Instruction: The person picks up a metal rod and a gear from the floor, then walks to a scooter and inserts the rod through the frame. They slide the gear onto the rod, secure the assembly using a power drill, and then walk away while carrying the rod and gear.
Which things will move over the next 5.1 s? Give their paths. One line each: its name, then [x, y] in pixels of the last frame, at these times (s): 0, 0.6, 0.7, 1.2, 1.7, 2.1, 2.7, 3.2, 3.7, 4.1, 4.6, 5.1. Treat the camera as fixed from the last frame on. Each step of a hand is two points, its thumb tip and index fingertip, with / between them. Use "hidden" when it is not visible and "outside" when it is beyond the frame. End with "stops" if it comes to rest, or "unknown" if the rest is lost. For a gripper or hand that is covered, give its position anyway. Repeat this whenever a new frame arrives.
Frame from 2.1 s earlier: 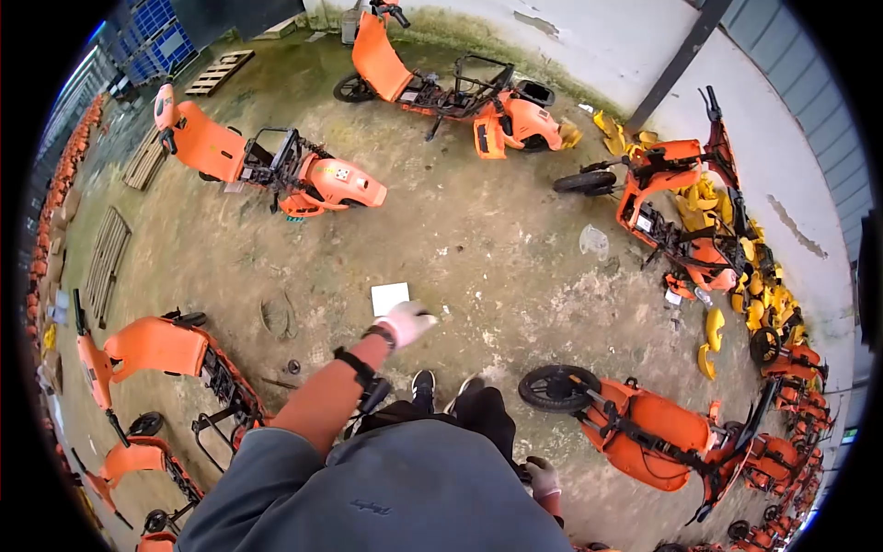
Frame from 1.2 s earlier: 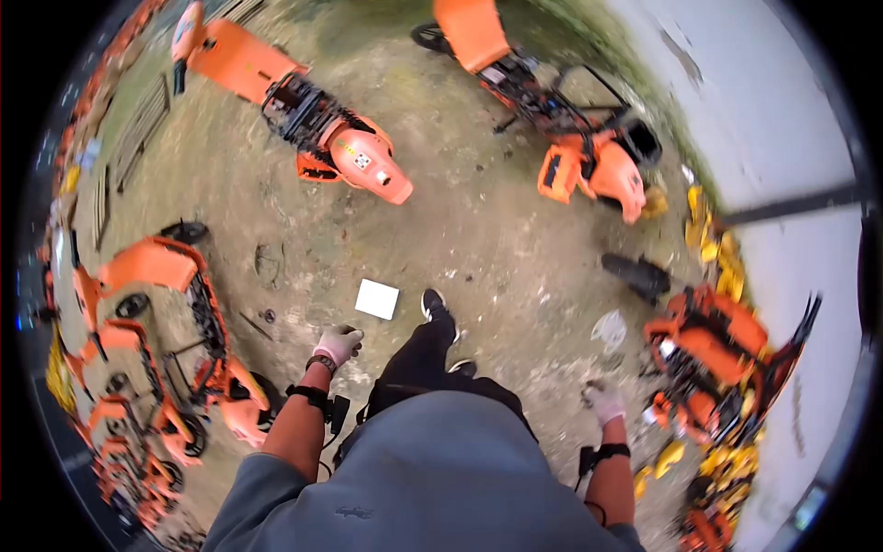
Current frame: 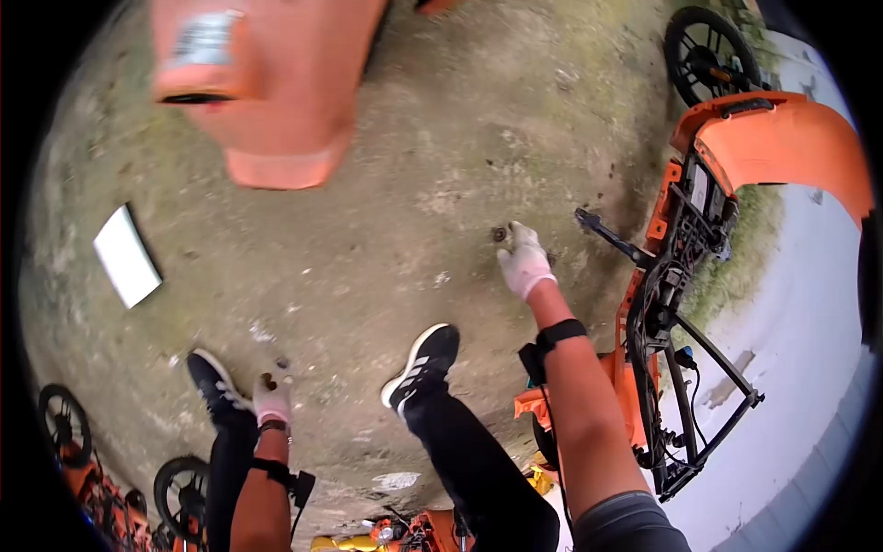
small dark metal collar: [498, 235] [443, 290] [401, 352] [244, 515] hidden hidden hidden hidden hidden hidden hidden hidden
left hand: [284, 378]/[273, 376] [310, 381]/[309, 375] [328, 398]/[333, 388] [223, 491]/[243, 492] unknown
right hand: [503, 252]/[514, 225] [438, 301]/[448, 287] [396, 367]/[404, 350] [247, 526]/[250, 509] unknown

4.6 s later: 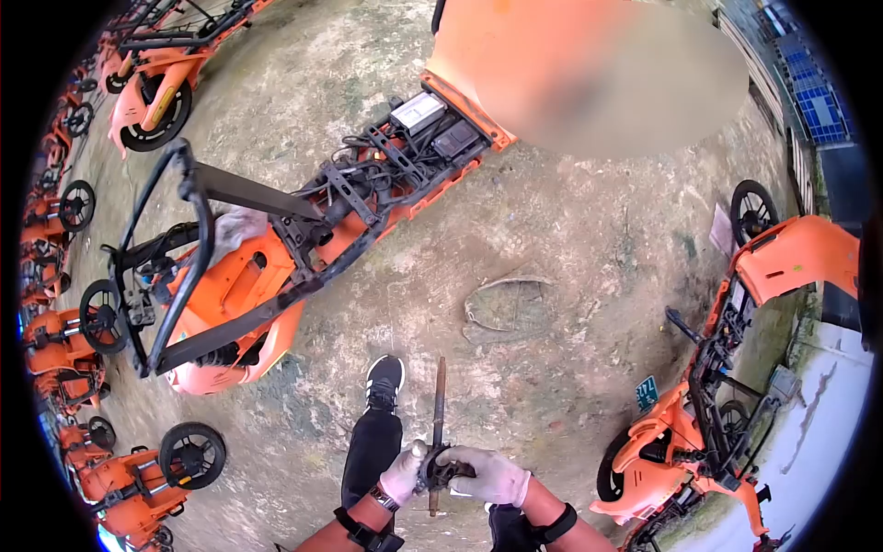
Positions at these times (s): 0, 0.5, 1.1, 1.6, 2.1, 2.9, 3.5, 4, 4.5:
rusty metal rod: [437, 435] [415, 549] outside hidden hidden hidden hidden hidden hidden
dark toothed metal gear: [441, 468] outside hidden hidden hidden hidden hidden hidden hidden
left hand: [415, 445]/[444, 457] outside unknown
right hand: [453, 482]/[443, 459] outside unknown

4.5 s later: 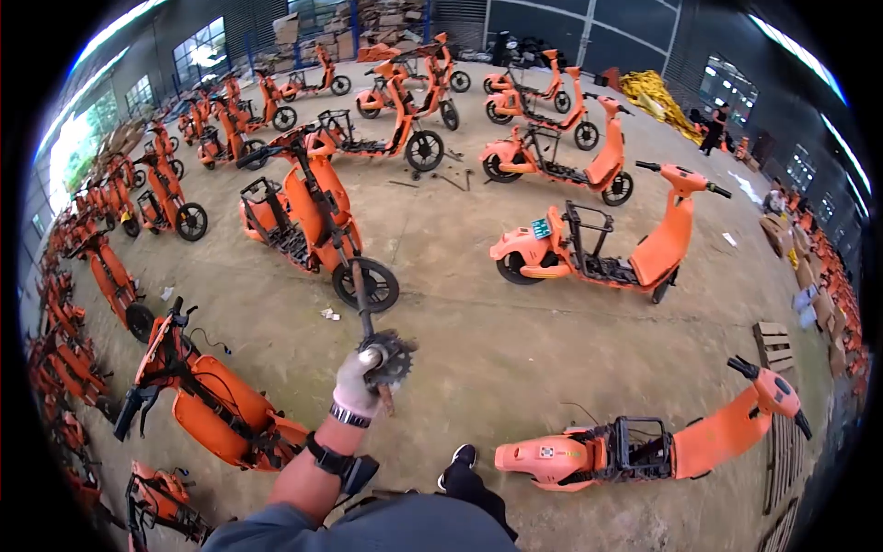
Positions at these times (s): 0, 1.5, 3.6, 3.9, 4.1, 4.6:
rusty metal rod: [370, 338] [402, 174] [441, 177] [441, 177] hidden hidden
dark toothed metal gear: [388, 359] [411, 179] [437, 170] [437, 170] hidden hidden
left hand: [378, 342]/[399, 328] [408, 173]/[412, 176] unknown
right hand: [542, 544]/[539, 544] [534, 277]/[533, 278] unknown

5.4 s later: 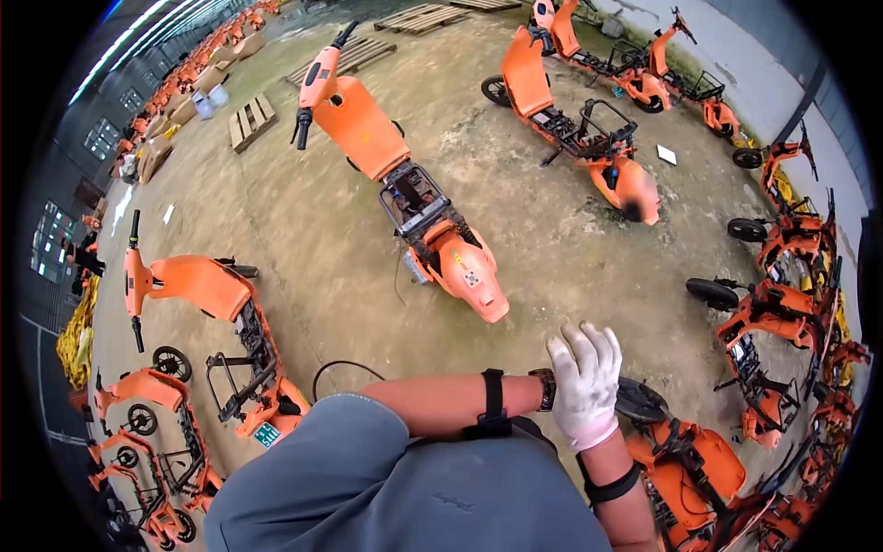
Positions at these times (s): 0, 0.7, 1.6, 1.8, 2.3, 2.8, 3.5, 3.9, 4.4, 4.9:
left hand: [592, 414]/[595, 404] [725, 249]/[728, 250] [681, 163]/[677, 167] [666, 173]/[662, 177] [716, 123]/[711, 125] [710, 129]/[708, 133] [706, 105]/[705, 108] [712, 96]/[710, 99] [721, 98]/[719, 101] [702, 87]/[701, 90]
right hand: [562, 369]/[558, 341] [721, 200]/[719, 182] [755, 209]/[753, 209] [757, 234]/[754, 234] [771, 194]/[768, 196] [768, 184]/[765, 186] [771, 162]/[769, 165] [768, 155]/[766, 157] [766, 144]/[764, 145] [762, 133]/[761, 135]

